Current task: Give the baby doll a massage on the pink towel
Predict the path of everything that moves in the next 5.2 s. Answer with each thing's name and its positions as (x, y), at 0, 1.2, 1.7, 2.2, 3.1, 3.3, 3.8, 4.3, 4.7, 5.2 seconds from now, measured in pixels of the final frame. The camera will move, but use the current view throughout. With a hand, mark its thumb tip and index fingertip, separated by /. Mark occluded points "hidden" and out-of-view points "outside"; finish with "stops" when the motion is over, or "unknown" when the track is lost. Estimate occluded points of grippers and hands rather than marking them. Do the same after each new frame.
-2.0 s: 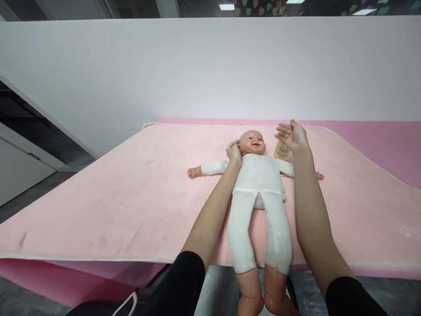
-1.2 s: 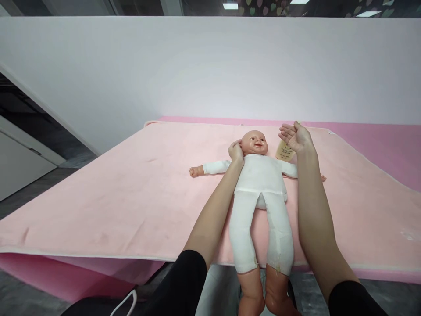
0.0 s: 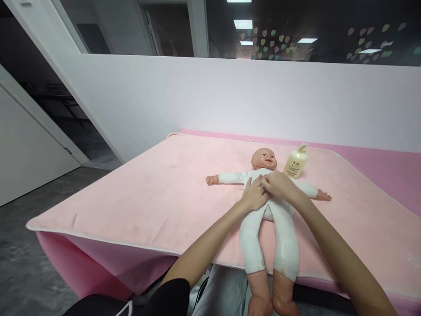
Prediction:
left hand: (271, 192)/(274, 183) (269, 194)/(275, 193) (262, 183)/(257, 169) (249, 182)/(257, 176) (264, 186)/(265, 177) (252, 181)/(255, 172) (266, 193)/(273, 193) (260, 184)/(265, 177) (244, 183)/(251, 173) (259, 190)/(268, 191)
right hand: (267, 180)/(270, 189) (273, 180)/(276, 173) (279, 180)/(277, 174) (266, 190)/(259, 184) (277, 183)/(274, 176) (265, 191)/(260, 188) (270, 185)/(269, 175) (273, 183)/(274, 174) (264, 194)/(258, 194) (271, 184)/(272, 174)

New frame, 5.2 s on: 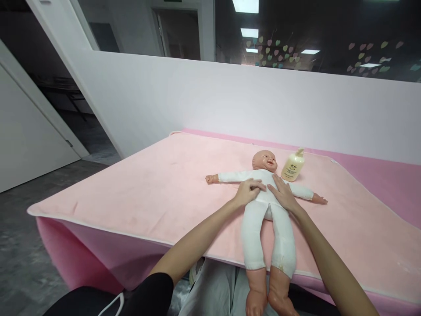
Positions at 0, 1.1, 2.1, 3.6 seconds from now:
left hand: (256, 189)/(265, 190) (240, 175)/(237, 174) (243, 176)/(246, 177) (249, 174)/(243, 159)
right hand: (268, 185)/(270, 175) (288, 184)/(288, 185) (289, 182)/(285, 179) (290, 176)/(292, 178)

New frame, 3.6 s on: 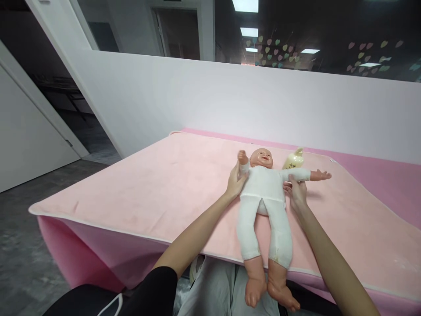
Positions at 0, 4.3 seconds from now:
left hand: (249, 173)/(242, 159) (234, 168)/(234, 165)

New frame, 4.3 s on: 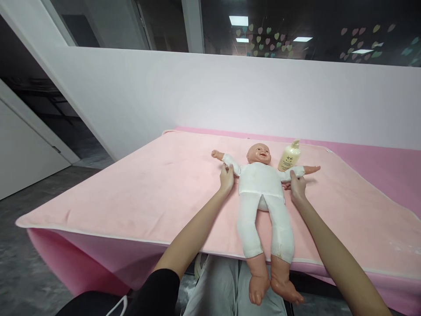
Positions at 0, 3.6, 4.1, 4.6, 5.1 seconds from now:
left hand: (231, 164)/(231, 161) (241, 173)/(244, 162) (237, 168)/(236, 163) unknown

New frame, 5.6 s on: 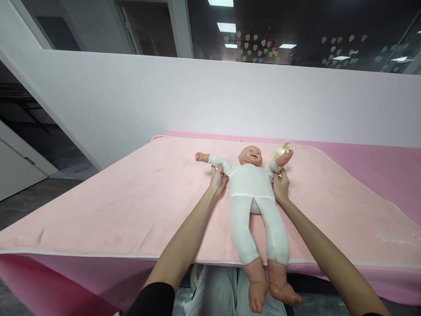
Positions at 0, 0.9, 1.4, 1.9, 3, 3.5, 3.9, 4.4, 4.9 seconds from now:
left hand: (224, 164)/(219, 161) (228, 173)/(228, 163) (220, 172)/(218, 169) (224, 176)/(227, 170) (224, 170)/(224, 167) (227, 167)/(228, 170) (226, 168)/(226, 170) (226, 167)/(226, 168) (225, 171)/(225, 164)
right hand: (275, 172)/(274, 168) (260, 173)/(261, 175) (264, 176)/(263, 172) (264, 175)/(265, 172) (265, 176)/(264, 172) (259, 171)/(262, 175) (259, 171)/(263, 176) (260, 171)/(263, 175) (265, 173)/(262, 168)

